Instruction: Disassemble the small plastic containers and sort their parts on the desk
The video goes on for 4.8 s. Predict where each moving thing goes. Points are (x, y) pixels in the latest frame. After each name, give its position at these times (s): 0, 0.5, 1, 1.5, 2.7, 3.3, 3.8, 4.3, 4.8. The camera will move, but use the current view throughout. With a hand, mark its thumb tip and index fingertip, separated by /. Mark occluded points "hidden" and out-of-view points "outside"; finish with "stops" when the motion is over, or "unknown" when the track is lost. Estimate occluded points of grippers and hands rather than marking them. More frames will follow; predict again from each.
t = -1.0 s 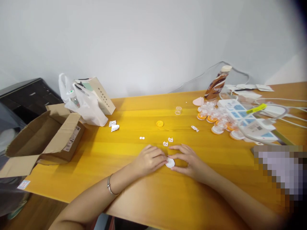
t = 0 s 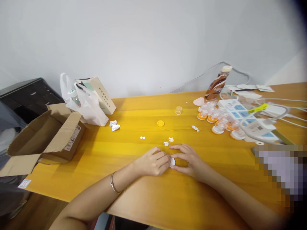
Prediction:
white round lid with center hole: (172, 162) (172, 162) (170, 162) (170, 161) (153, 139) (145, 124) stops
small white disc: hidden hidden hidden hidden (168, 162) (168, 162) (155, 151) (144, 142) (134, 135)
left hand: (168, 162)/(166, 162) (169, 162)/(168, 161) (144, 134)/(143, 134) (143, 147)/(145, 148) (144, 140)/(150, 141) (141, 126)/(142, 126) (171, 168)/(173, 164) (146, 141)/(150, 142) (138, 136)/(140, 135)
right hand: (174, 164)/(170, 159) (174, 165)/(170, 159) (173, 166)/(169, 158) (174, 165)/(170, 158) (173, 169)/(169, 152) (173, 168)/(169, 155) stops

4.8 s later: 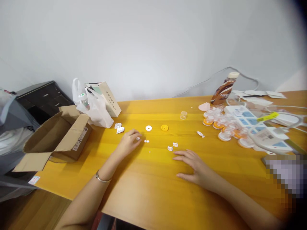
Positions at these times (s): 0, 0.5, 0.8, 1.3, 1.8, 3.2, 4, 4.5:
left hand: (142, 140)/(144, 138) (148, 149)/(150, 153) (132, 142)/(132, 143) (132, 137)/(132, 135) (178, 163)/(177, 141) (185, 159)/(185, 138) (183, 155)/(183, 136) (174, 137)/(172, 127)
right hand: (178, 173)/(173, 161) (178, 173)/(173, 161) (178, 173)/(173, 161) (178, 173)/(173, 161) (204, 142)/(203, 144) (204, 145)/(197, 140) (226, 134)/(226, 124) (224, 134)/(224, 125)

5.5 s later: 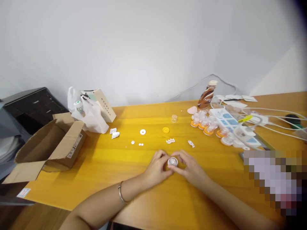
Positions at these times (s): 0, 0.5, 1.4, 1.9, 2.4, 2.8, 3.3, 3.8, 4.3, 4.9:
clear plastic cup: (173, 161) (175, 165) (172, 164) (172, 162) (172, 163) (173, 163) (173, 163) (173, 164) (173, 165) (181, 131)
left hand: (174, 170)/(174, 161) (175, 173)/(169, 167) (174, 177)/(174, 163) (174, 171)/(171, 163) (174, 171)/(172, 162) (173, 171)/(172, 162) (172, 171)/(171, 162) (173, 171)/(170, 164) (172, 171)/(168, 166) (174, 172)/(172, 163)
right hand: (171, 164)/(171, 159) (170, 164)/(173, 166) (169, 170)/(174, 160) (175, 168)/(173, 157) (172, 168)/(172, 155) (172, 166)/(172, 156) (170, 166)/(171, 158) (170, 165)/(172, 163) (171, 165)/(172, 164) (182, 133)/(184, 127)

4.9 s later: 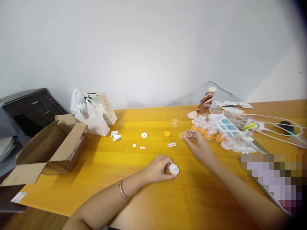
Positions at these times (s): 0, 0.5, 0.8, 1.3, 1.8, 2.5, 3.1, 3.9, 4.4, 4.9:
white round container lid: (174, 169) (173, 169) (173, 169) (174, 168) (175, 171) (175, 185) stops
clear plastic cup: (183, 135) (180, 123) stops
white plastic lens holder stem: hidden hidden hidden (173, 166) (176, 166) (178, 149) (177, 151) (174, 147) (173, 145) (172, 141)
left hand: (176, 176)/(174, 167) (176, 177)/(174, 167) (177, 177)/(175, 167) (174, 175)/(177, 165) (178, 177)/(178, 168) (174, 198)/(180, 174) (178, 160)/(182, 147) (166, 150)/(172, 141) (164, 148)/(170, 142) (172, 145)/(171, 139)
right hand: (183, 136)/(185, 131) (180, 124)/(183, 118) (181, 128)/(182, 120) (176, 172)/(174, 166) (178, 165)/(176, 168) (178, 149)/(174, 154) (177, 152)/(175, 163) (174, 145)/(167, 143) (172, 145)/(165, 144) (177, 141)/(176, 136)

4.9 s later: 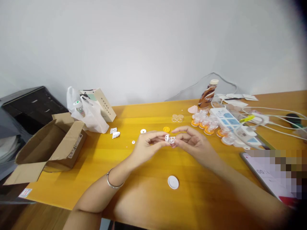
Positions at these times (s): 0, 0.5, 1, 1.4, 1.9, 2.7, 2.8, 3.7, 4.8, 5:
white plastic lens holder stem: (169, 139) (169, 141) (167, 144) (167, 147) (166, 146) (157, 130) (158, 131) (166, 153) (168, 154) (169, 153)
white plastic basket clip: (173, 141) (173, 145) (174, 151) (175, 155) (174, 152) (167, 142) stops
left hand: (169, 143)/(169, 136) (170, 146)/(170, 138) (169, 149)/(171, 141) (171, 155)/(173, 147) (170, 155)/(170, 147) (158, 131)/(161, 126) (159, 131)/(163, 126) (168, 154)/(165, 154) (167, 152)/(167, 157) (167, 152)/(166, 157)
right hand: (174, 139)/(173, 133) (175, 149)/(176, 147) (179, 156)/(174, 156) (184, 158)/(178, 163) (179, 149)/(180, 156) (168, 145)/(167, 148) (167, 144)/(166, 147) (167, 151)/(166, 154) (169, 152)/(170, 155) (169, 151)/(170, 155)

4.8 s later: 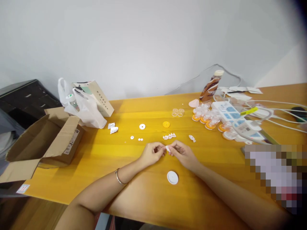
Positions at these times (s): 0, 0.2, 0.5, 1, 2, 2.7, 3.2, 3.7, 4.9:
white round container lid: (173, 178) (173, 178) (173, 178) (173, 178) (173, 178) (173, 178) (173, 178) (173, 178) (173, 171)
white plastic lens holder stem: (168, 149) (168, 148) (169, 148) (167, 146) (164, 144) (160, 141) (160, 141) (163, 145) (196, 137)
white plastic basket clip: hidden hidden hidden (169, 147) (168, 146) (170, 144) (169, 140) (166, 141) (166, 141)
left hand: (166, 148)/(166, 152) (167, 148)/(166, 152) (168, 148)/(166, 151) (167, 146)/(165, 150) (166, 148)/(167, 142) (161, 142)/(162, 141) (162, 142)/(163, 140) (164, 144)/(165, 143) (173, 181)/(173, 169)
right hand: (168, 147)/(170, 151) (168, 146)/(170, 150) (169, 145)/(171, 150) (168, 142)/(169, 146) (166, 148)/(165, 145) (168, 145)/(168, 144) (169, 143)/(167, 139) (167, 150)/(165, 144) (195, 141)/(199, 140)

